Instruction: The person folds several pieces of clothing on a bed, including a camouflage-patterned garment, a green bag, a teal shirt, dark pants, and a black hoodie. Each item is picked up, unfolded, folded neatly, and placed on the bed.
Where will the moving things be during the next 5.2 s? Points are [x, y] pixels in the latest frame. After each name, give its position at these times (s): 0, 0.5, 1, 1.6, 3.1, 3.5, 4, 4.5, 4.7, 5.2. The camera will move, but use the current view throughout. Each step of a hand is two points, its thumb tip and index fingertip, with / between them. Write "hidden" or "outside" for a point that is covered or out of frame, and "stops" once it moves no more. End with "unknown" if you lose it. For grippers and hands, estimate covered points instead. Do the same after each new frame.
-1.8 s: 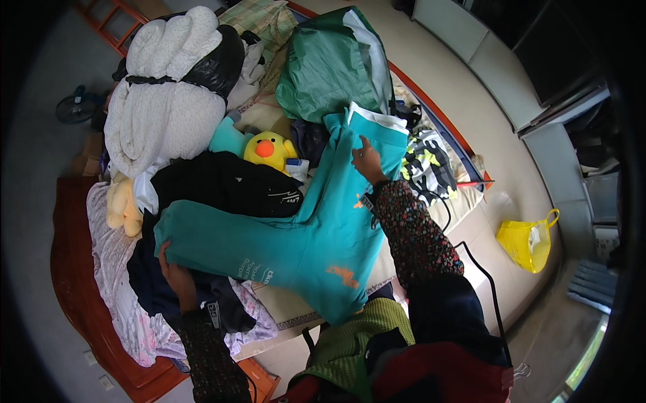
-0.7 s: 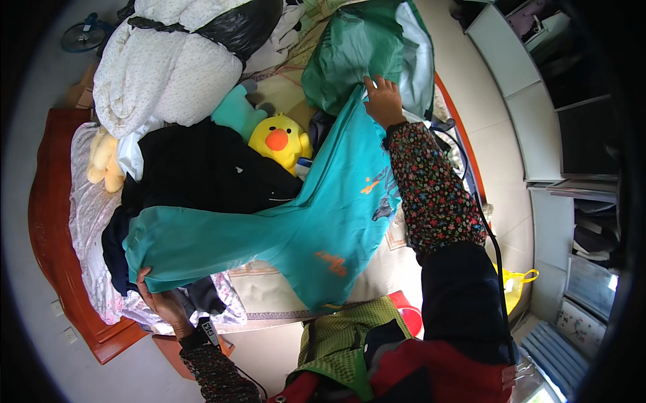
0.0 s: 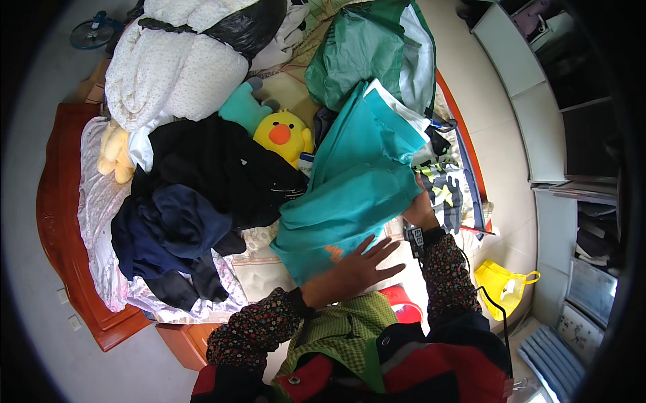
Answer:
teal printed shirt: [348, 191] [356, 193] [350, 197] [351, 196] [355, 176] [353, 177] [342, 227] [321, 262] [327, 255] [334, 244]
left hand: [370, 272]/[397, 261] [294, 233]/[285, 218] [298, 253]/[289, 241] [285, 266]/[280, 264] [305, 230]/[304, 215] [311, 229]/[311, 215] [282, 274]/[288, 267] [264, 302]/[271, 298] [271, 276]/[277, 283] [303, 253]/[296, 236]
right hand: [416, 173]/[393, 173] [407, 173]/[406, 158] [365, 186]/[362, 166] [352, 250]/[345, 237] [336, 259]/[333, 240] [344, 253]/[341, 238] [327, 298]/[322, 286] [316, 321]/[312, 312] [331, 307]/[326, 297] [354, 273]/[360, 263]

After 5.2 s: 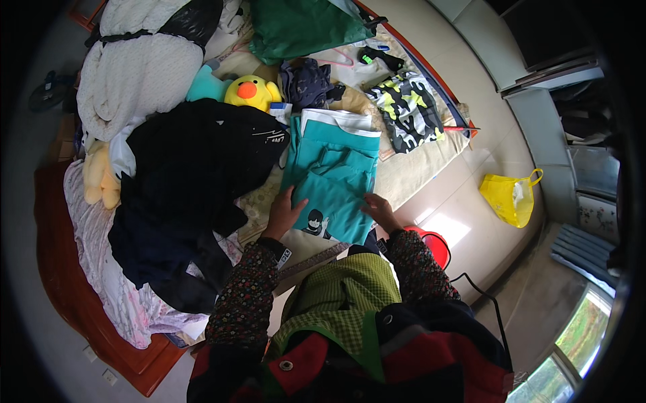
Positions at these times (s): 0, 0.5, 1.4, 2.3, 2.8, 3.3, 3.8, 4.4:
teal printed shirt: [331, 179] [332, 175] [333, 215] [329, 184] [359, 190] [424, 103] [417, 98] [424, 116]
navy sweater with line pattern: [181, 202] [181, 202] [181, 202] [181, 202] [181, 202] [181, 202] [181, 202] [206, 214]
plain navy garment: [151, 237] [151, 237] [151, 237] [151, 237] [151, 237] [151, 237] [151, 237] [165, 246]
left hand: [304, 200]/[293, 188] [293, 206]/[283, 202] [296, 260]/[288, 254] [301, 198]/[293, 189] [301, 194]/[298, 186] [341, 217]/[337, 214] [217, 218]/[203, 208] [250, 213]/[239, 202]
right hand: [361, 208]/[363, 197] [352, 203]/[354, 191] [355, 259]/[341, 256] [339, 195]/[329, 155] [372, 206]/[362, 182] [426, 123]/[430, 118] [415, 120]/[421, 100] [357, 190]/[355, 172]

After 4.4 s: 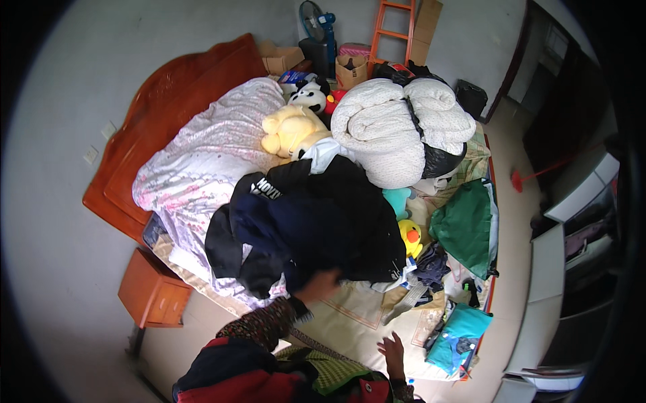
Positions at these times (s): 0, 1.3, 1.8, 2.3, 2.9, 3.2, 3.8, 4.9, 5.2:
navy sweater with line pattern: [308, 247] [316, 281] [286, 264] [200, 190] [184, 174] [186, 158] [293, 195] [322, 271] [283, 263]
plain navy garment: [273, 224] [485, 322] [505, 290] [422, 262] [368, 301] [350, 380] stops
left hand: [334, 284]/[336, 271] [303, 275]/[302, 251] [263, 232]/[268, 229] [140, 104]/[147, 98] [90, 76]/[103, 69] [80, 61]/[99, 53] [146, 181]/[145, 176] [302, 215]/[314, 189] [252, 227]/[259, 213]
right hand: [386, 340]/[394, 332] [514, 344]/[540, 324] [568, 290]/[563, 269] [490, 235]/[485, 220] [374, 240]/[378, 220] [306, 243]/[294, 237] [415, 107]/[400, 115] [317, 188]/[303, 152] [309, 271]/[301, 226]

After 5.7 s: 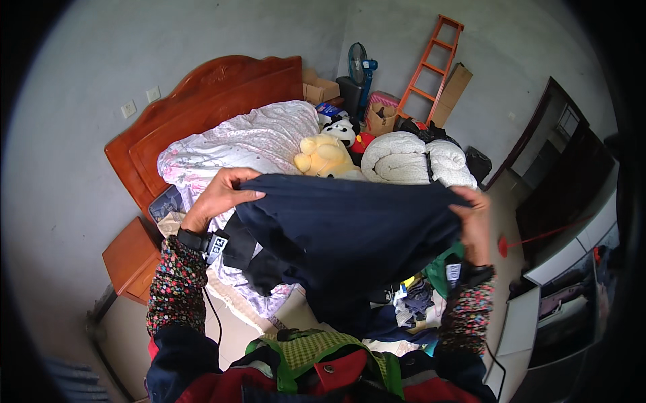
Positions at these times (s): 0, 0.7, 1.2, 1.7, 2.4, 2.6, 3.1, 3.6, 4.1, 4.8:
navy sweater with line pattern: [348, 237] [377, 230] [370, 248] [356, 270] [368, 243] [385, 224] [407, 217] [399, 232] [391, 211] [426, 232]
left hand: [263, 196]/[268, 182] [270, 166]/[253, 164] [329, 163]/[334, 171] [361, 217]/[364, 224] [367, 182]/[378, 172] [374, 185]/[387, 160] [373, 197]/[379, 165] [363, 202]/[365, 178] [329, 158]/[336, 149] [356, 275]/[367, 264]
right hand: [447, 209]/[445, 191] [506, 198]/[499, 199] [451, 184]/[438, 187] [357, 240]/[363, 211] [394, 189]/[395, 173] [418, 149]/[422, 130] [450, 140]/[450, 126] [456, 147]/[457, 130] [458, 144]/[458, 128] [466, 144]/[465, 127]

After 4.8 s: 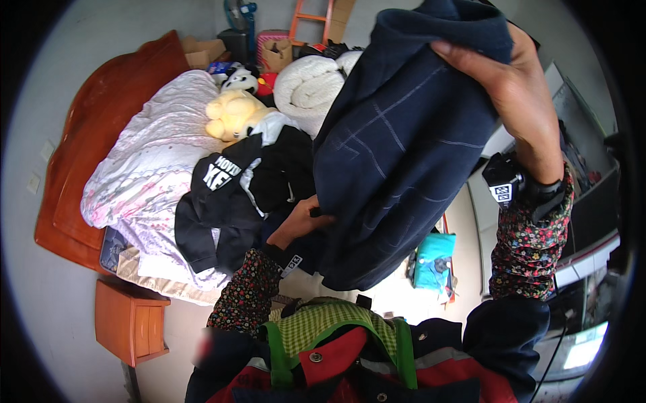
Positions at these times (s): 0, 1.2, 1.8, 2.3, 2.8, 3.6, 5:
navy sweater with line pattern: [399, 151] [370, 247] [355, 265] [348, 263] [338, 271] [330, 265] [330, 288]
left hand: [331, 218]/[336, 202] [309, 188]/[306, 183] [309, 220]/[306, 212] [309, 212]/[309, 201] [275, 310]/[275, 299] [271, 285]/[272, 288] [250, 314]/[247, 310]
right hand: [444, 51]/[435, 32] [427, 257]/[427, 254] [400, 257]/[404, 255] [404, 254]/[418, 250] [376, 263]/[380, 252] [286, 282]/[284, 278] [384, 287]/[395, 280]

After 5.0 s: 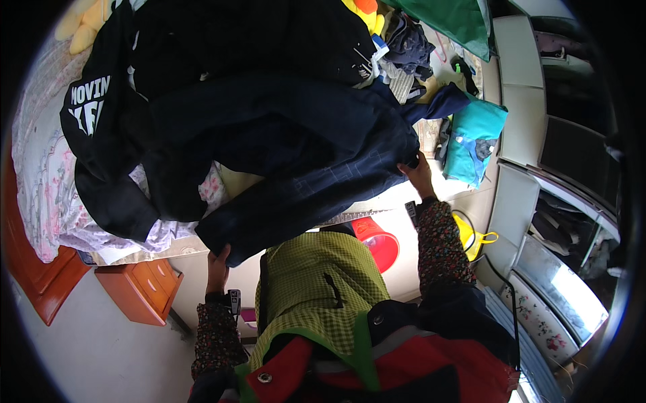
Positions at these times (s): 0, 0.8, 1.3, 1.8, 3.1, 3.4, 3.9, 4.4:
navy sweater with line pattern: [323, 181] [328, 193] [314, 175] [314, 176] [327, 195] [335, 193] [341, 184] [334, 173]
left hand: [229, 247]/[225, 237] [226, 237]/[220, 231] [200, 222]/[200, 230] [178, 119]/[167, 91] [326, 199]/[317, 199] [338, 169]/[332, 173] [345, 140]/[344, 140] [262, 163]/[263, 155]
right hand: [400, 165]/[415, 152] [353, 187]/[349, 176] [344, 169]/[345, 163] [356, 112]/[352, 88] [405, 161]/[411, 144] [410, 166]/[413, 149] [415, 152]/[415, 137] [420, 118]/[422, 102]

